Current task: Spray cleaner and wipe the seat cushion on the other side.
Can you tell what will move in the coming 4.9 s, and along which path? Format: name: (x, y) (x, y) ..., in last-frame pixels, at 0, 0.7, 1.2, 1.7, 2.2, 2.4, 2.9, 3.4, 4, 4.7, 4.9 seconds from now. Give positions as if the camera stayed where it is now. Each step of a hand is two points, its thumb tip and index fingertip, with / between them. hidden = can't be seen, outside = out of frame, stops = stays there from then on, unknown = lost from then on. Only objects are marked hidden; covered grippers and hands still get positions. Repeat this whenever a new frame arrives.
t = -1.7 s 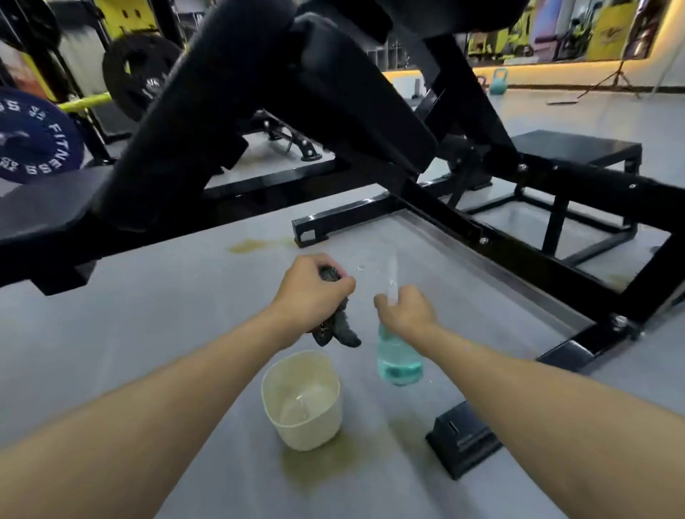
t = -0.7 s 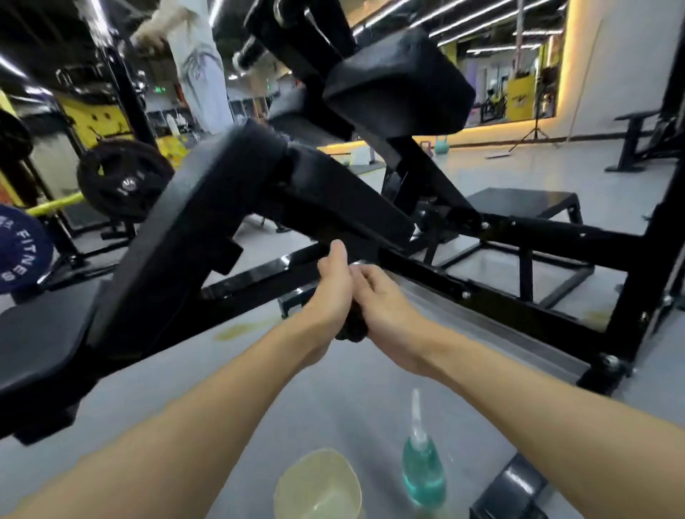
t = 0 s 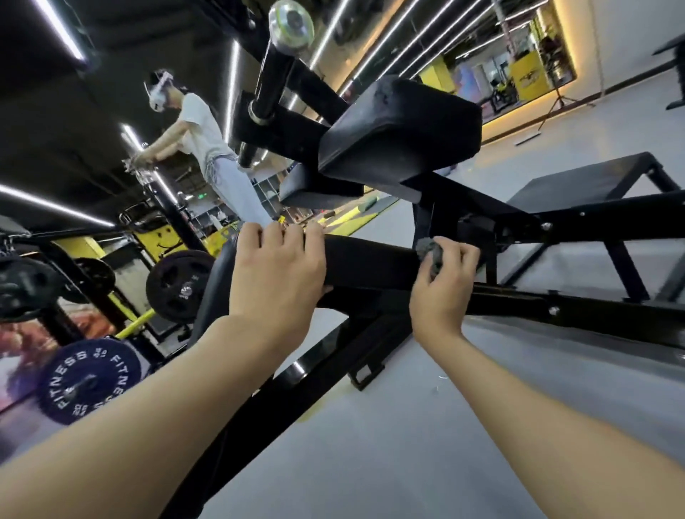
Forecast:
dark gray scrubbing cloth: (429, 255) (447, 262) (409, 260) (352, 265) (371, 267) (421, 266) (402, 268) (288, 268) (239, 292) (171, 487) (192, 422)
left hand: (326, 279)/(302, 227) (324, 282)/(301, 224) (331, 279)/(305, 219) (275, 276)/(303, 215) (313, 271)/(303, 215) (312, 271)/(303, 216) (284, 283)/(295, 209) (175, 340)/(217, 286) (145, 396)/(196, 337) (117, 488)/(182, 399) (121, 483)/(180, 406)
right hand: (434, 256)/(436, 242) (446, 258)/(444, 255) (407, 257)/(408, 249) (356, 268)/(353, 256) (368, 272)/(371, 253) (421, 267)/(421, 258) (400, 270)/(402, 260) (286, 279)/(280, 241) (254, 314)/(238, 290) (202, 474)/(185, 473) (216, 427)/(197, 408)

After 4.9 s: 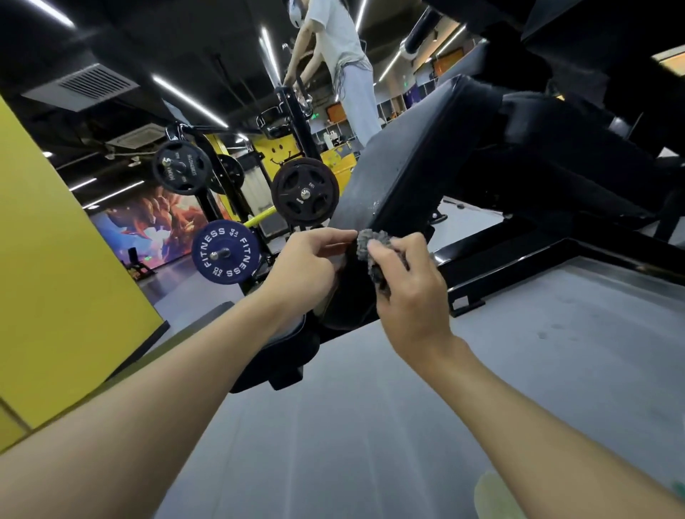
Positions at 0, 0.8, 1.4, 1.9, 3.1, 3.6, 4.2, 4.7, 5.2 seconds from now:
dark gray scrubbing cloth: (374, 250) (240, 384) (222, 395) (130, 428) (145, 438) (102, 462) (35, 502) outside outside
left hand: (316, 280)/(359, 241) (199, 381)/(233, 336) (181, 402)/(194, 377) (136, 422)/(120, 420) (132, 449)/(142, 441) (93, 472)/(98, 462) (17, 512)/(29, 503) outside outside
right hand: (392, 260)/(380, 241) (252, 377)/(245, 374) (234, 407)/(211, 388) (147, 435)/(130, 390) (178, 442)/(163, 391) (110, 467)/(83, 432) (52, 500)/(18, 464) outside outside

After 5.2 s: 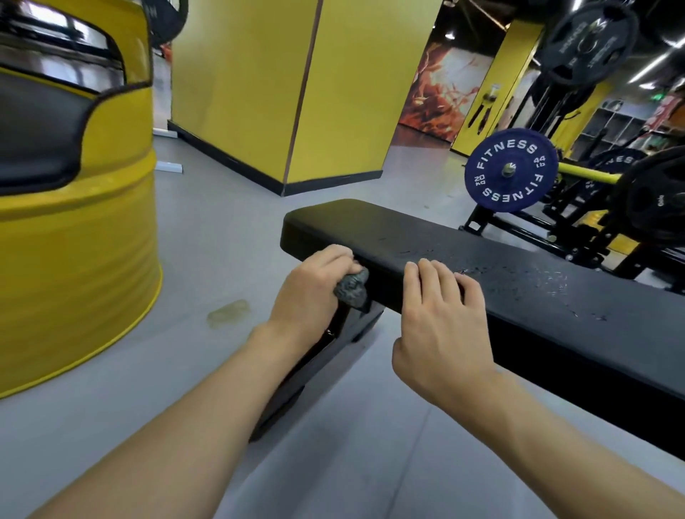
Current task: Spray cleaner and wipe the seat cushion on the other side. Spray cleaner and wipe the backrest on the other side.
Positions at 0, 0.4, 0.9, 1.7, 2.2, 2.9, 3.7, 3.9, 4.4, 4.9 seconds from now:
dark gray scrubbing cloth: (351, 287) (308, 259) outside hidden hidden hidden hidden hidden hidden hidden
left hand: (346, 276)/(353, 277) (295, 273)/(307, 248) outside unknown
right hand: (410, 327)/(422, 277) (406, 340)/(420, 279) outside unknown

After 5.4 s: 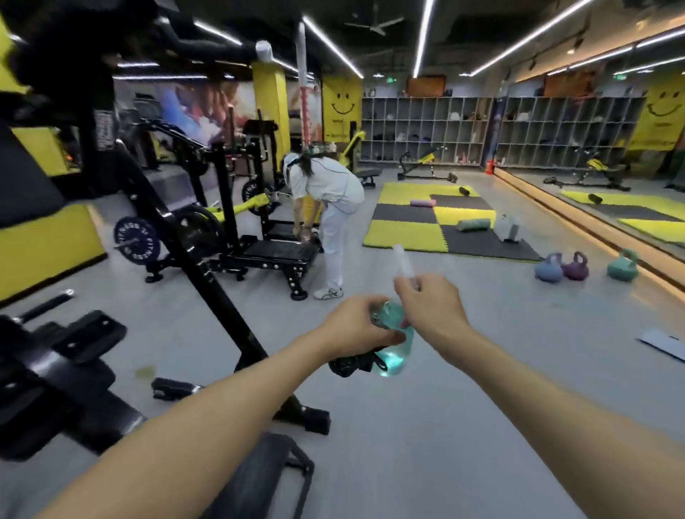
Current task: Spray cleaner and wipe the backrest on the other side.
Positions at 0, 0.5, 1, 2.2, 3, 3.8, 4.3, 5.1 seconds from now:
dark gray scrubbing cloth: (354, 363) (202, 252) (144, 186) outside outside outside outside outside
teal spray bottle: (394, 331) (224, 222) (143, 150) outside (46, 119) (75, 176) outside outside
left hand: (404, 337)/(397, 321) (234, 223)/(221, 214) (166, 161)/(141, 152) outside outside outside outside outside
right hand: (402, 280)/(410, 304) (214, 180)/(229, 194) (129, 112)/(137, 122) outside outside (19, 152)/outside outside outside

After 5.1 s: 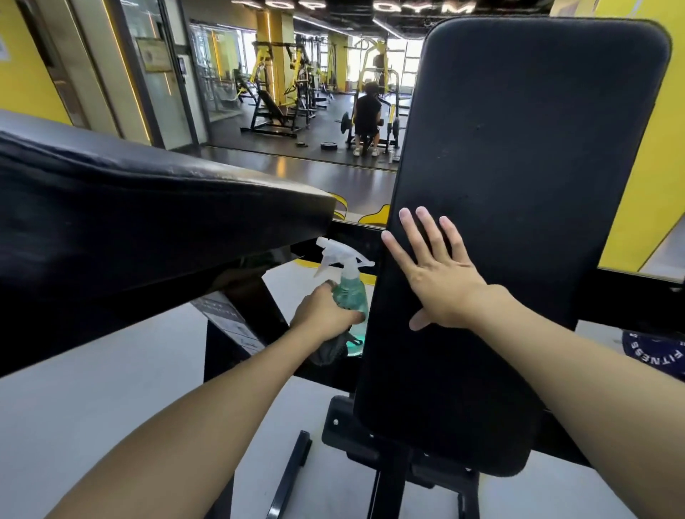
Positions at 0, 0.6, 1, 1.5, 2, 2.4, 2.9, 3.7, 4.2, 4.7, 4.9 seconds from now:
dark gray scrubbing cloth: (330, 349) (322, 349) (419, 224) (524, 5) (440, 55) (451, 56) (470, 60) (501, 49) (485, 93) (547, 36) (509, 94)
teal spray bottle: (349, 301) (345, 306) (368, 237) stops
left hand: (365, 315)/(343, 296) (355, 312)/(328, 308) (410, 149)/(410, 183) (466, 84)/(408, 15) (466, 137)/(427, 67) (476, 128)/(423, 78) (473, 129)/(423, 77) (473, 129)/(420, 72) (475, 129)/(422, 72) (476, 126)/(423, 74) (482, 123)/(427, 69)
right hand: (408, 326)/(393, 225) (406, 327)/(391, 223) (429, 191)/(417, 154) (531, 17)/outside (469, 53)/(451, 34) (469, 82)/(458, 52) (495, 74)/(478, 49) (521, 80)/(515, 34) (515, 100)/(494, 79) (573, 57)/(559, 14) (539, 98)/(514, 79)

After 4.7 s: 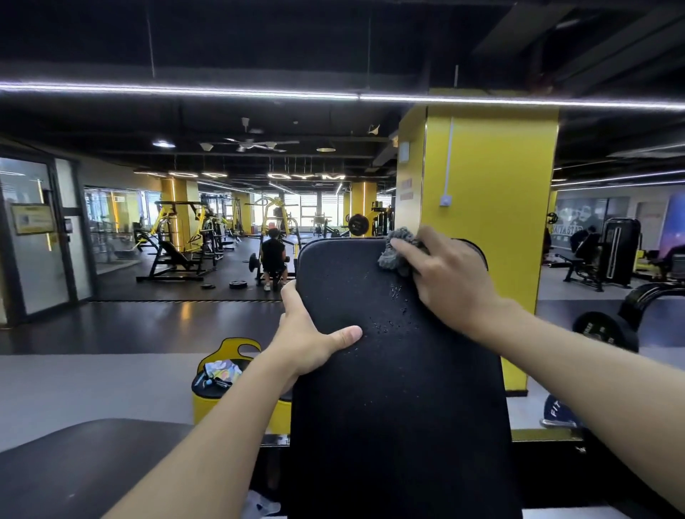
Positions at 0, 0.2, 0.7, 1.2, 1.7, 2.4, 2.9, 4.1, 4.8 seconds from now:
dark gray scrubbing cloth: (397, 250) (381, 297) (423, 256) (441, 251) (425, 292) (450, 304) (436, 330) (438, 286) (397, 295)
left hand: (361, 328)/(304, 278) (365, 329)/(306, 275) (360, 328)/(304, 278) (359, 328)/(302, 275) (357, 328)/(301, 277) (356, 327)/(299, 279) (355, 328)/(299, 281) (320, 363)/(290, 317) (307, 359)/(291, 319)
right hand: (421, 265)/(401, 237) (407, 300)/(382, 284) (449, 266)/(426, 243) (455, 279)/(442, 247) (448, 311)/(427, 281) (467, 328)/(450, 294) (470, 339)/(440, 315) (446, 296)/(440, 278) (408, 304)/(393, 288)

